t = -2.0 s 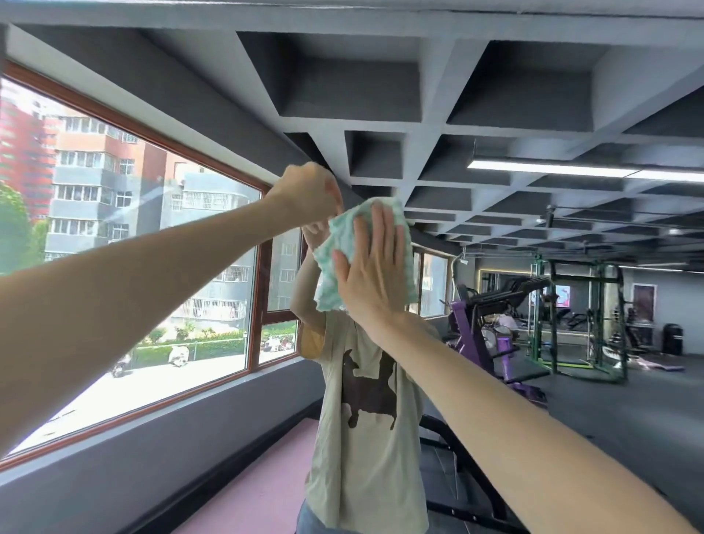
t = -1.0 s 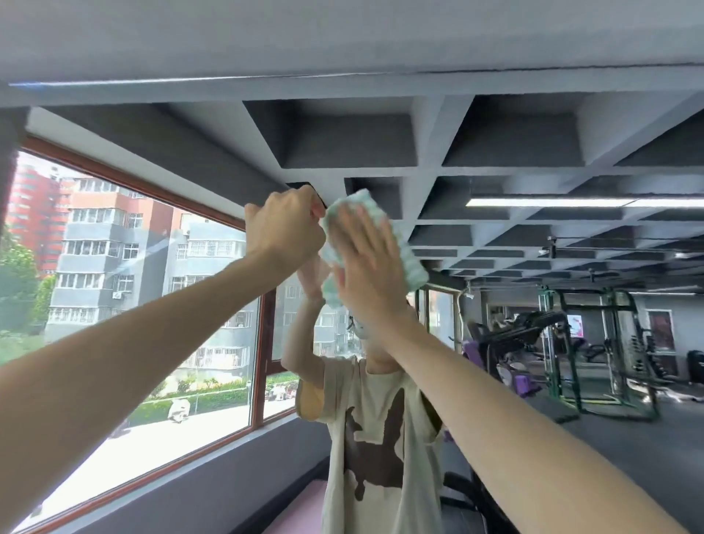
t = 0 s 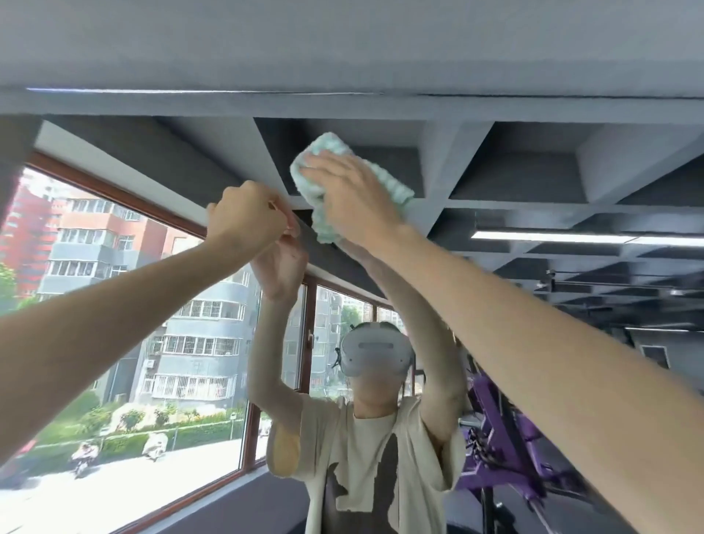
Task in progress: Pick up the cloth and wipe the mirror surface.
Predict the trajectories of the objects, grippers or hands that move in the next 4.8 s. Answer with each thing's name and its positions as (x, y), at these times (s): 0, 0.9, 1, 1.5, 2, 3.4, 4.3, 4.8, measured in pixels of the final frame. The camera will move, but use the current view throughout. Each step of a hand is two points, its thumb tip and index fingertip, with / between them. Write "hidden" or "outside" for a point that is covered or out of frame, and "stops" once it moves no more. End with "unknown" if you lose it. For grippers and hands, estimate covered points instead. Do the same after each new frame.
light green cloth: (347, 185) (467, 141) (467, 143) (316, 140) (292, 135) (182, 272) (215, 346) (185, 376)
left hand: (273, 218)/(296, 227) (258, 215)/(276, 194) (253, 214)/(265, 191) (219, 202)/(227, 205) (216, 214)/(238, 215) (27, 236)/(54, 214) outside/(10, 267) outside
right hand: (328, 200)/(308, 170) (443, 133)/(451, 92) (441, 134)/(451, 92) (278, 116)/(276, 100) (266, 123)/(261, 99) (166, 281)/(155, 242) (197, 352)/(199, 298) (163, 401)/(130, 352)

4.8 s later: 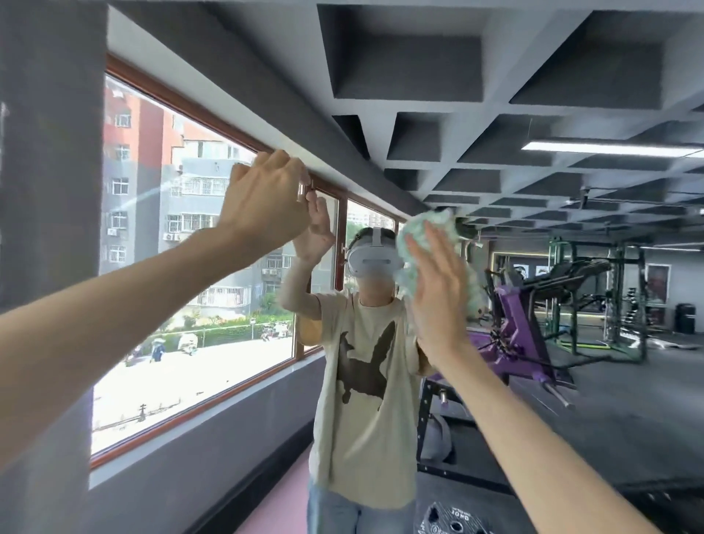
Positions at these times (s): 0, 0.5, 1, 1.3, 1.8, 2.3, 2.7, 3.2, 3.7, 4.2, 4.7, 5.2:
light green cloth: (437, 262) (386, 104) (367, 26) (238, 18) (106, 20) (59, 10) (95, 61) (157, 44) (103, 93) (75, 21) (126, 26) (221, 89)
left hand: (289, 201)/(299, 175) (261, 172)/(276, 137) (198, 129)/(212, 99) (102, 109)/(116, 81) outside outside outside outside (63, 61)/(75, 52) outside (127, 2)/outside (224, 93)/(250, 52)
right hand: (408, 281)/(392, 243) (368, 103)/(363, 58) (346, 11)/outside (207, 11)/outside (76, 23)/outside (29, 10)/outside (73, 63)/(47, 31) (129, 34)/(126, 2) (66, 11)/(96, 39) (180, 53)/(181, 41) (239, 58)/(232, 41) (303, 92)/(300, 82)

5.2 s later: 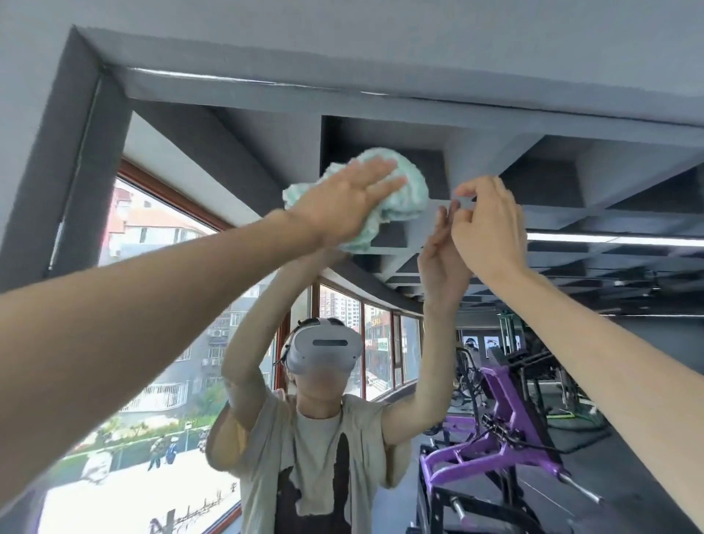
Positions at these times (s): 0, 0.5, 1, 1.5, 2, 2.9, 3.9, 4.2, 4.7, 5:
light green cloth: (360, 196) (449, 175) (482, 195) (517, 228) (564, 322) (574, 363) (454, 280) (372, 248) (383, 303) (292, 283)
left hand: (364, 200)/(403, 162) (499, 167)/(487, 141) (509, 185)/(501, 163) (536, 215)/(530, 193) (582, 333)/(582, 297) (586, 373)/(599, 340) (454, 285)/(475, 253) (382, 243)/(385, 230) (394, 320)/(413, 279) (304, 296)/(317, 247)
right hand: (468, 202)/(457, 192) (583, 194)/(554, 198) (637, 217)/(604, 220) (699, 250)/(663, 251) outside/(677, 266) (674, 299)/(652, 299) (555, 278)/(534, 294) (512, 263)/(495, 277) (493, 252)/(471, 261) (391, 255)/(379, 270)

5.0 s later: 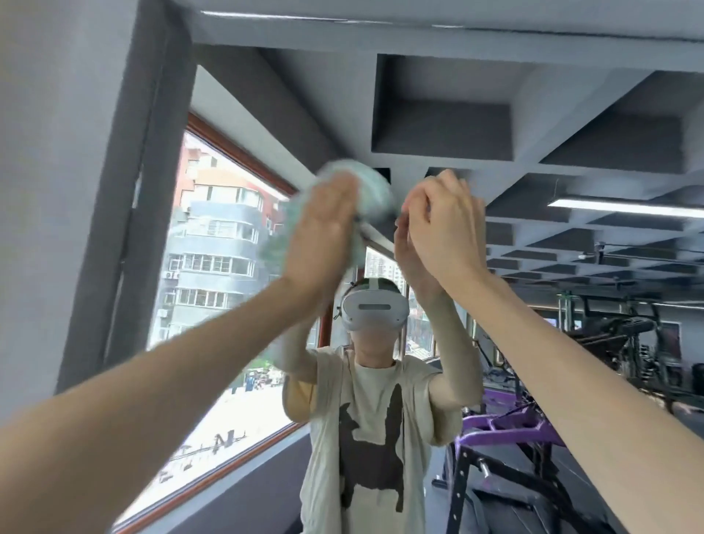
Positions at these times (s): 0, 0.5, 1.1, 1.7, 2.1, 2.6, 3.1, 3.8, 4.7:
light green cloth: (330, 215) (310, 237) (212, 320) (227, 269) (413, 364) (488, 378) (500, 258) (641, 468) (505, 381)
left hand: (340, 228)/(354, 182) (313, 250)/(345, 211) (227, 334)/(242, 286) (243, 278)/(257, 230) (408, 368)/(456, 341) (503, 403)/(549, 378) (535, 252)/(522, 209) (664, 483)/outside (500, 384)/(558, 355)
right hand: (422, 189)/(410, 205) (410, 214)/(399, 228) (342, 217)/(334, 229) (422, 237)/(407, 250) (536, 239)/(505, 247) (624, 279)/(594, 289) (681, 295)/(650, 307) outside outside/(702, 450)

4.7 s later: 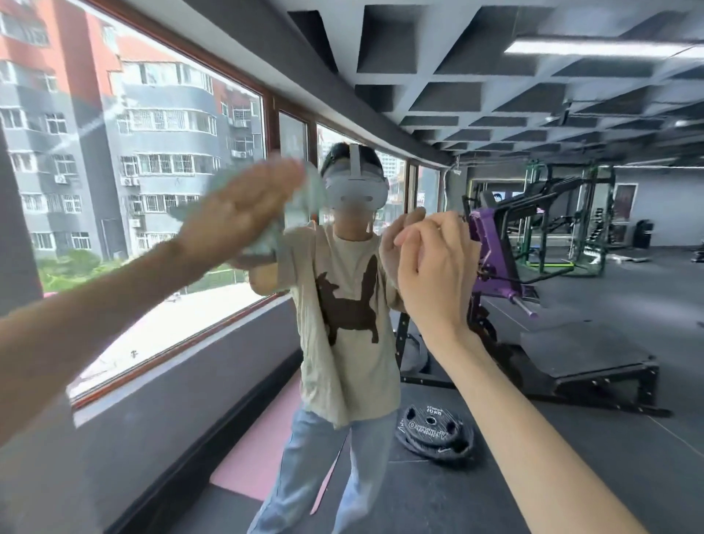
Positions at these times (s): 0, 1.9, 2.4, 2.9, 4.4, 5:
light green cloth: (253, 204) (52, 206) (66, 317) (131, 242) (0, 308) (16, 254)
left hand: (261, 210)/(298, 173) (70, 207)/(43, 153) (56, 331)/(64, 273) outside outside outside
right hand: (417, 229)/(405, 240) (173, 253)/(168, 266) (39, 316)/(59, 293) (90, 247)/(105, 204) (10, 312)/outside (28, 267)/outside

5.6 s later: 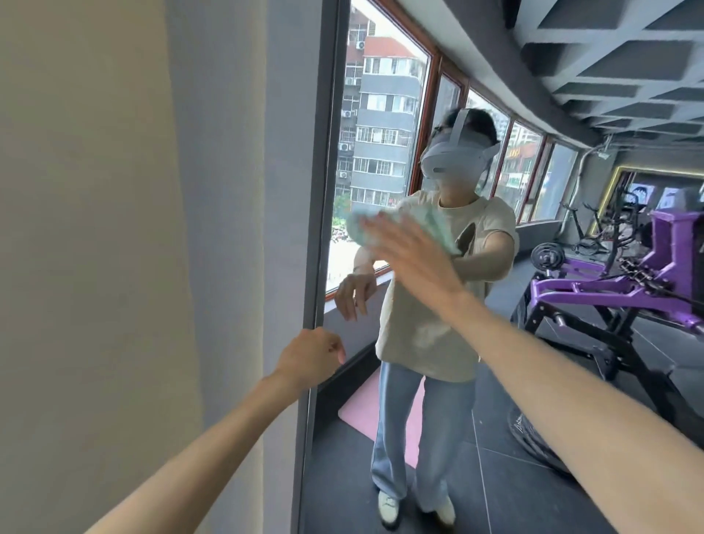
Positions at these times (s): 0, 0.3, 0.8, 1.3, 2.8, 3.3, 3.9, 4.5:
light green cloth: (404, 231) (444, 234) (617, 136) (472, 307) (581, 384) (615, 410) (682, 455) outside
left hand: (326, 348)/(345, 356) (347, 332)/(365, 334) (378, 292)/(400, 293) (360, 388)/(370, 377) (438, 422)/(452, 416) (480, 432)/(496, 437) (588, 453)/(608, 474) outside
right hand: (409, 250)/(359, 230) (451, 259)/(404, 219) (607, 167)/(575, 89) (466, 324)/(432, 287) (581, 384)/(589, 351) (616, 410)/(635, 382) (691, 459)/(662, 417) outside

